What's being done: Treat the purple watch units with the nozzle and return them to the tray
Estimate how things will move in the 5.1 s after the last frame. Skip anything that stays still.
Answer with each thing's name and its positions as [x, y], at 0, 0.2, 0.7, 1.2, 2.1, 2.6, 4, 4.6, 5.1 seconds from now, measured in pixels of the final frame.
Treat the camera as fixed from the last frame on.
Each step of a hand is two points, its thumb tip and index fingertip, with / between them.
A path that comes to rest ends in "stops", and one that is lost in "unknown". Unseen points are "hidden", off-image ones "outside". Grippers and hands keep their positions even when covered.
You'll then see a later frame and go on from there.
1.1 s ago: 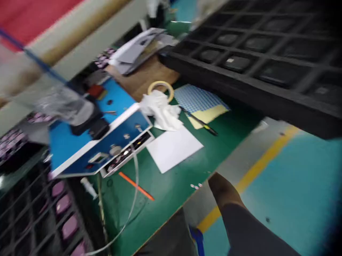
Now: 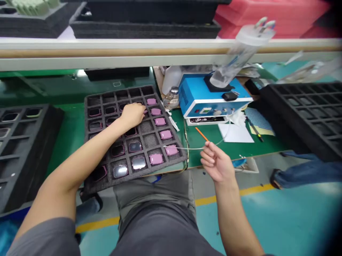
nozzle on clear tube: [170, 148] [172, 121] [164, 99] [164, 113] [163, 114] [163, 114] stops
purple watch unit: [142, 114] [147, 104] [153, 107] [157, 111] stops
left hand: [144, 115]/[145, 112] [148, 107]/[149, 106] [156, 109]/[151, 107] [161, 113]/[156, 110] stops
right hand: [211, 143]/[207, 144] [211, 131]/[206, 129] [173, 102]/[168, 100] [171, 111]/[170, 109] [171, 112]/[169, 111] [170, 112]/[168, 111] [168, 110]/[166, 110] stops

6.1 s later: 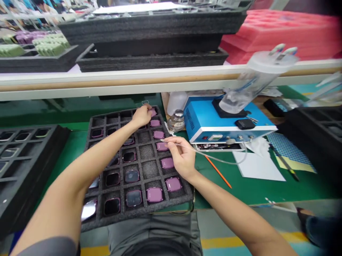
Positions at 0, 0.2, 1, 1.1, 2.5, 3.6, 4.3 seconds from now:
purple watch unit: hidden hidden [150, 133] [153, 140] [159, 143] stops
left hand: [150, 114]/[152, 111] [152, 111]/[154, 109] [152, 133]/[152, 130] [157, 141]/[154, 135] [164, 148]/[160, 141] stops

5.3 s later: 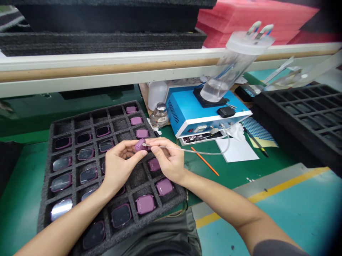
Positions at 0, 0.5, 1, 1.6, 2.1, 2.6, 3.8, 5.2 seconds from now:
nozzle on clear tube: [146, 145] [146, 148] [150, 149] [147, 156] [149, 153] [146, 152] [145, 150] [149, 144]
purple watch unit: [141, 146] [140, 148] [142, 179] [135, 162] stops
purple watch unit: [121, 215] [121, 215] [121, 215] [124, 199] [132, 156] [141, 154] [141, 152] [143, 146]
black foam compartment tray: [111, 170] [111, 170] [111, 170] [105, 159] stops
left hand: [148, 151]/[142, 143] [147, 150]/[142, 143] [136, 186]/[145, 178] [130, 206]/[126, 191] [136, 161]/[138, 156] [147, 157]/[141, 152] [147, 158]/[142, 151] [147, 153]/[139, 144]
right hand: [153, 149]/[149, 146] [153, 149]/[150, 147] [159, 150]/[156, 148] [155, 153]/[153, 151] [161, 153]/[156, 151] [154, 154]/[151, 150] [154, 153]/[150, 151] [153, 146]/[149, 145]

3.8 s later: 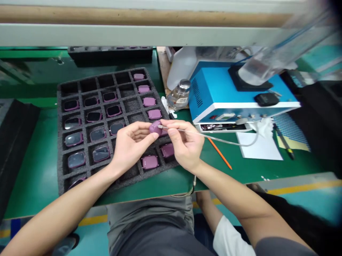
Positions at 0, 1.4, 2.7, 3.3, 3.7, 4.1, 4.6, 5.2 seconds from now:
nozzle on clear tube: [162, 127] [168, 121] [167, 122] stops
purple watch unit: [156, 129] [161, 123] [160, 125] [161, 125] [160, 125] [159, 126] [160, 125] [162, 127]
left hand: [163, 136]/[157, 128] [162, 130]/[154, 120] [162, 132]/[154, 123] [163, 132]/[155, 122] [162, 133]/[155, 122] [161, 132]/[155, 122] [161, 132]/[156, 122] [164, 135]/[156, 125]
right hand: [171, 131]/[167, 128] [173, 123]/[166, 122] [172, 125]/[166, 123] [172, 126]/[166, 123] [172, 125]/[166, 123] [172, 126]/[165, 124] [171, 125]/[166, 123] [174, 127]/[167, 126]

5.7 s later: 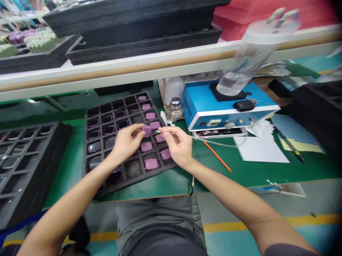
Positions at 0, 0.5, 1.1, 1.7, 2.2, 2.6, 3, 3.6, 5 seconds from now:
purple watch unit: hidden [130, 153] [132, 146] [151, 133] [153, 133] [153, 133] [153, 134] [151, 132] [151, 131]
left hand: [143, 130]/[145, 125] [140, 132]/[143, 125] [133, 145]/[136, 143] [151, 136]/[149, 126] [153, 133]/[152, 129] stops

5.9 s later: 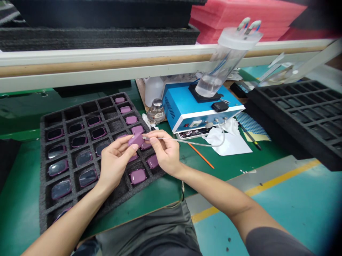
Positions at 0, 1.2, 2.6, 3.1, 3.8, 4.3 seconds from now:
nozzle on clear tube: [146, 138] [144, 146] [143, 143] [143, 143] [144, 140] [143, 141]
purple watch unit: [136, 141] [116, 129] stops
purple watch unit: [102, 149] [105, 154] [140, 145] [140, 144] stops
left hand: [140, 145]/[135, 136] [103, 157]/[105, 151] [145, 149]/[142, 141] [145, 149]/[142, 140] stops
right hand: [151, 140]/[146, 138] [151, 146]/[148, 145] [152, 146]/[147, 144] stops

